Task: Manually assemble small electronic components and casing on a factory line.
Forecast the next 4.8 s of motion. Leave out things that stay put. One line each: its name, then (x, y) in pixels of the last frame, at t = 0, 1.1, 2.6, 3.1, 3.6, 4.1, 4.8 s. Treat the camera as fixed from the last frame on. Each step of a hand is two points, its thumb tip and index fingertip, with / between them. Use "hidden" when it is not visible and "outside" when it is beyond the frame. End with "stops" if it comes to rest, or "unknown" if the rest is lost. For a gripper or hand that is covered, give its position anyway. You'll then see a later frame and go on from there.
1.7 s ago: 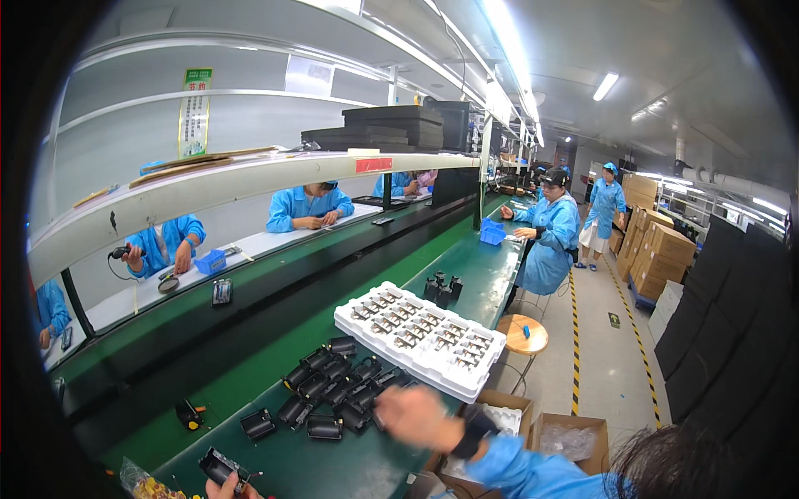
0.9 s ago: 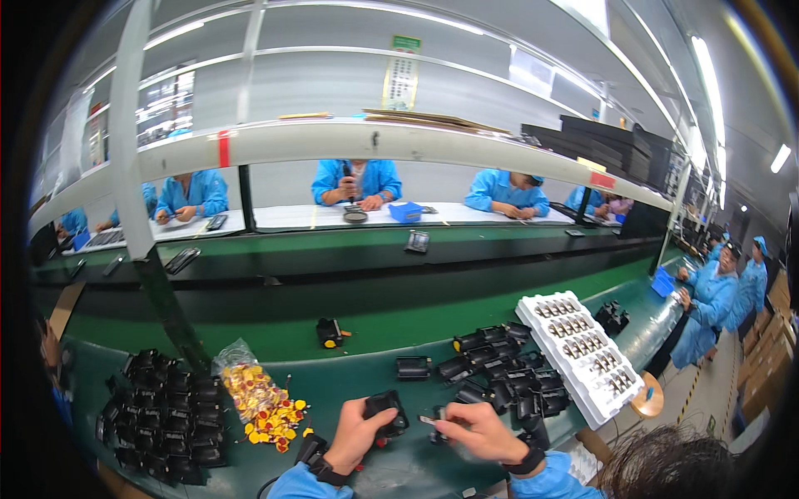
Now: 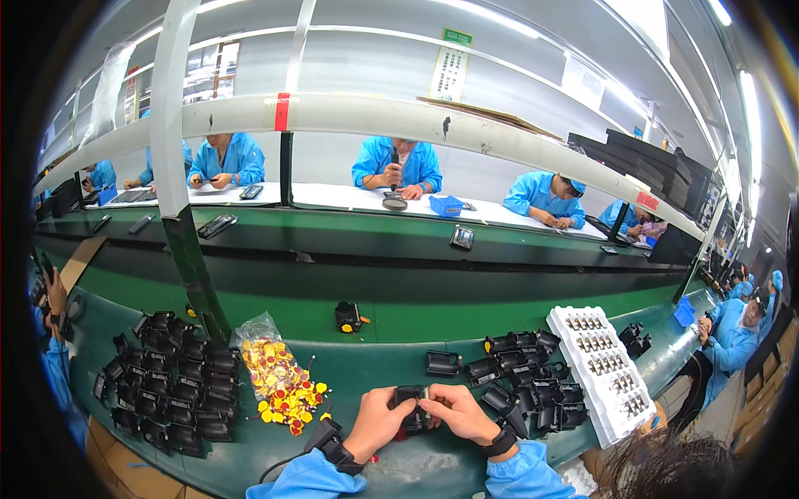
black plastic casing: (412, 407) (421, 321) stops
black plastic casing: (442, 363) (442, 363) (442, 363) (442, 363) (442, 363) (426, 362) (403, 359)
yellow disc with wire: hidden hidden (410, 392) (404, 394) (451, 364) (483, 351) (444, 366)
left hand: (413, 398)/(413, 397) (393, 411)/(384, 409) (401, 395)/(404, 389) (400, 398)/(402, 403) (407, 414)/(391, 413) (447, 380)/(435, 369) (412, 384)/(402, 382)
right hand: (422, 402)/(430, 412) (443, 313)/(448, 319) (420, 391)/(416, 404) (414, 393)/(410, 408) (461, 360)/(455, 376) (494, 351)/(481, 364) (453, 365)/(446, 377)

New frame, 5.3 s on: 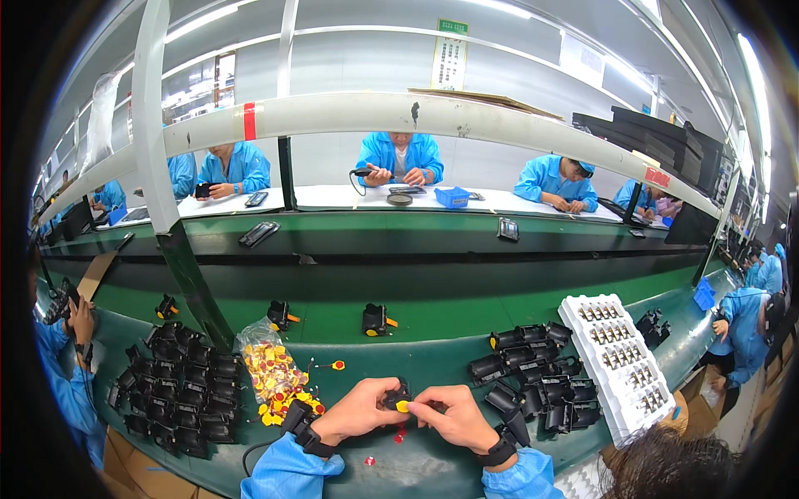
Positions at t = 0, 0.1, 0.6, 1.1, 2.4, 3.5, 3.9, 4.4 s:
black plastic casing: (396, 398) (397, 400) (408, 408) (410, 399) (384, 389) (395, 403) (398, 404) (403, 409)
yellow disc with wire: (402, 405) (402, 408) (403, 417) hidden hidden (301, 334) stops
small metal printer mechanism: hidden hidden hidden hidden hidden (453, 416) (419, 397) (423, 398)
left hand: (409, 415)/(400, 407) (412, 419)/(402, 409) (407, 413)/(410, 413) (388, 394)/(391, 398) (392, 410)/(388, 410) (403, 400)/(397, 401) (404, 400)/(394, 399) (409, 403)/(405, 404)
right hand: (412, 406)/(411, 409) (412, 408)/(411, 411) (410, 404)/(407, 382) (405, 399)/(400, 378) (464, 424)/(472, 387) (458, 424)/(462, 428) (414, 408)/(422, 416) (417, 410)/(413, 414)

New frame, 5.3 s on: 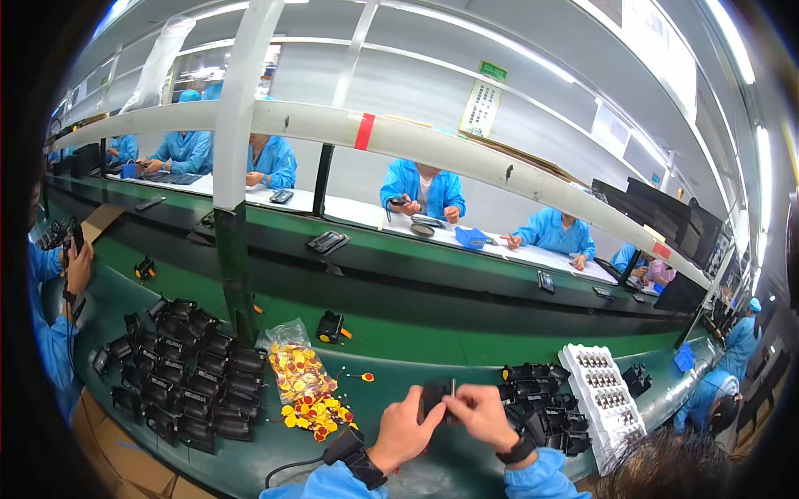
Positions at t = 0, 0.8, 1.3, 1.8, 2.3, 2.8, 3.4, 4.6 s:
black plastic casing: (436, 400) (446, 338) stops
black plastic casing: (509, 392) (509, 392) (509, 392) (509, 392) (509, 392) (509, 392) (456, 384) (430, 425)
yellow disc with wire: hidden hidden (414, 392) (433, 402) (450, 393) (554, 368) (517, 366) (429, 435)
left hand: (441, 408)/(427, 403) (369, 375)/(365, 372) (413, 390)/(411, 389) (430, 403)/(430, 410) (427, 414)/(423, 414) (448, 409)/(457, 403) (444, 403)/(438, 395) (437, 444)/(432, 429)
right hand: (446, 398)/(452, 408) (433, 403)/(437, 408) (431, 404)/(427, 409) (440, 403)/(432, 418) (462, 388)/(461, 407) (557, 369)/(548, 384) (528, 366)/(520, 382) (439, 436)/(438, 443)

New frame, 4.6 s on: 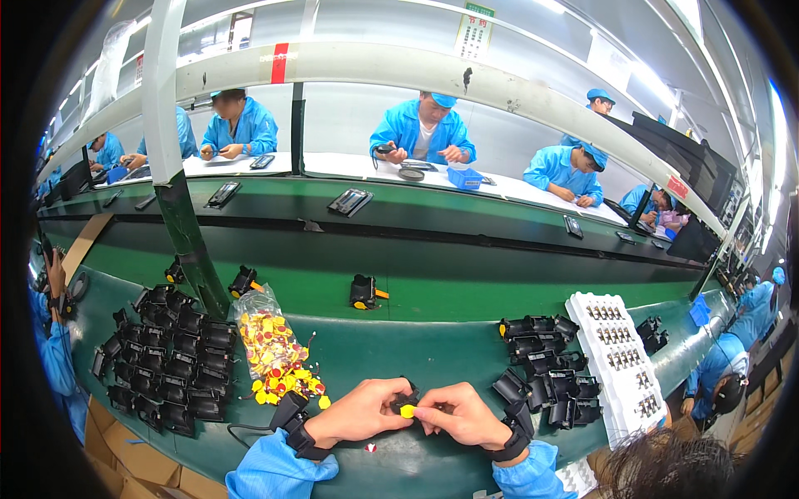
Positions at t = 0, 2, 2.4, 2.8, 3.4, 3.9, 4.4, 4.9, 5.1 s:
black plastic casing: (403, 400) (388, 368) (389, 382) (408, 393) (398, 391) (407, 397) (402, 397) (395, 395) (403, 387)
small metal printer mechanism: hidden hidden (642, 403) (583, 400) (426, 380) (421, 379) (421, 375) (401, 371) (404, 372)
left hand: (416, 422)/(410, 404) (378, 379)/(383, 385) (387, 381)/(378, 375) (416, 385)/(414, 386) (402, 381)/(391, 382) (405, 385)/(405, 386) (406, 381)/(409, 380) (386, 373)/(380, 352) (400, 378)/(392, 380)
right hand: (417, 413)/(417, 419) (529, 421)/(532, 405) (640, 410)/(643, 412) (584, 397)/(578, 409) (423, 387)/(423, 397) (419, 391)/(418, 400) (422, 387)/(413, 394) (403, 378)/(398, 388) (405, 380)/(407, 388)

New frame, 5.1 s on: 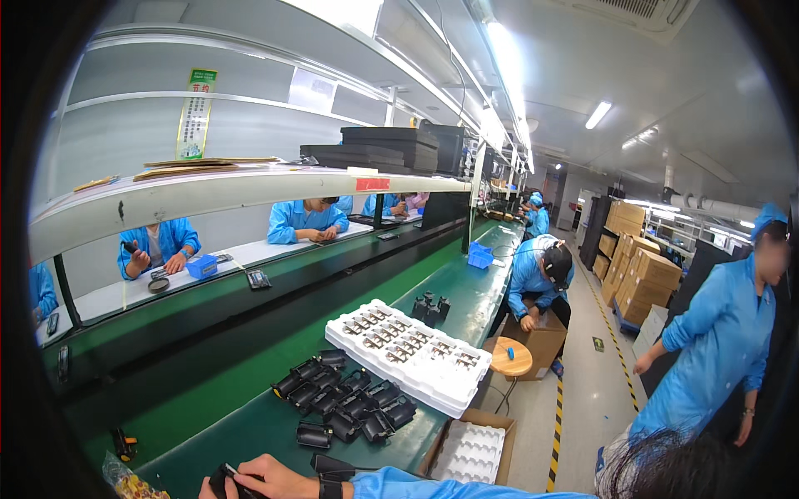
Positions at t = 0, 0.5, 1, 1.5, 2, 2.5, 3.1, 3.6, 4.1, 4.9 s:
black plastic casing: (232, 483) (228, 480) (223, 387) (195, 399) stops
black plastic casing: (313, 435) (313, 435) (313, 435) (313, 435) (313, 435) (313, 435) (313, 435) (313, 435) (313, 435) (222, 481)
yellow disc with wire: hidden hidden hidden hidden hidden (238, 484) (237, 480) (257, 427) (371, 395) (233, 483)
left hand: (229, 477)/(228, 481) (230, 481)/(225, 476) (204, 472)/(210, 487) outside (226, 498)/(214, 477) (237, 493)/(231, 486) (240, 487)/(249, 492) outside (332, 446)/(321, 433) (241, 488)/(229, 484)
right hand: (237, 476)/(247, 481) (239, 489)/(248, 491) (227, 381)/(232, 376) (235, 479)/(242, 483) outside (244, 481)/(254, 495) (244, 475)/(253, 489) (266, 424)/(273, 439) (383, 392)/(379, 410) (238, 477)/(241, 485)

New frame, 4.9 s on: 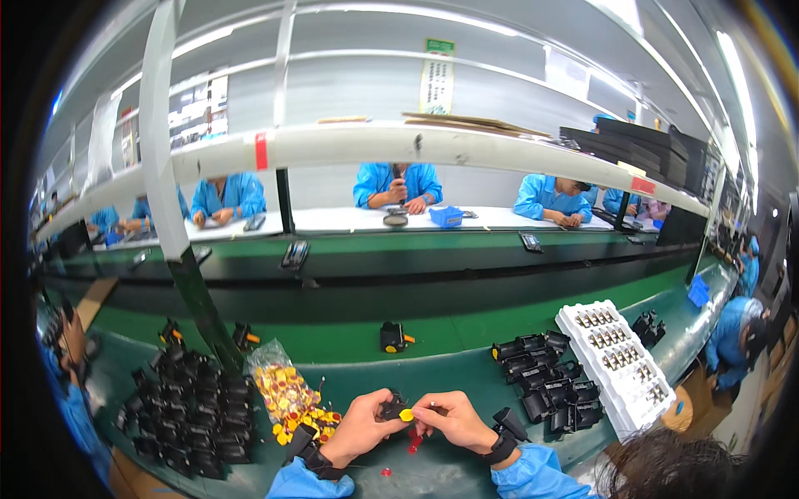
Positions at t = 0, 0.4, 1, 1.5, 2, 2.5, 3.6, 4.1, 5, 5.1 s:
black plastic casing: (395, 408) (405, 421) (419, 422) (425, 419) (387, 418) (389, 412) (416, 433) (427, 343) stops
yellow disc with wire: (406, 414) (408, 425) (415, 432) (418, 439) hidden hidden hidden hidden (422, 347) (422, 347)
small metal printer mechanism: hidden hidden hidden hidden hidden (601, 360) (433, 419) hidden hidden hidden
left hand: (409, 421)/(400, 413) (418, 433)/(411, 425) (423, 440)/(416, 432) (417, 426)/(421, 425) (393, 416)/(394, 416) (397, 414)/(393, 420) (420, 424)/(422, 426) (421, 425)/(409, 428) (350, 396)/(346, 395) (365, 395)/(360, 395)
right hand: (416, 412)/(412, 419) (417, 423)/(417, 427) (418, 432)/(415, 407) (416, 429)/(418, 408) (433, 456)/(447, 397) (600, 366)/(611, 359) (430, 430)/(437, 437) (435, 341)/(443, 347) (414, 396)/(417, 400) (402, 406)/(402, 398)

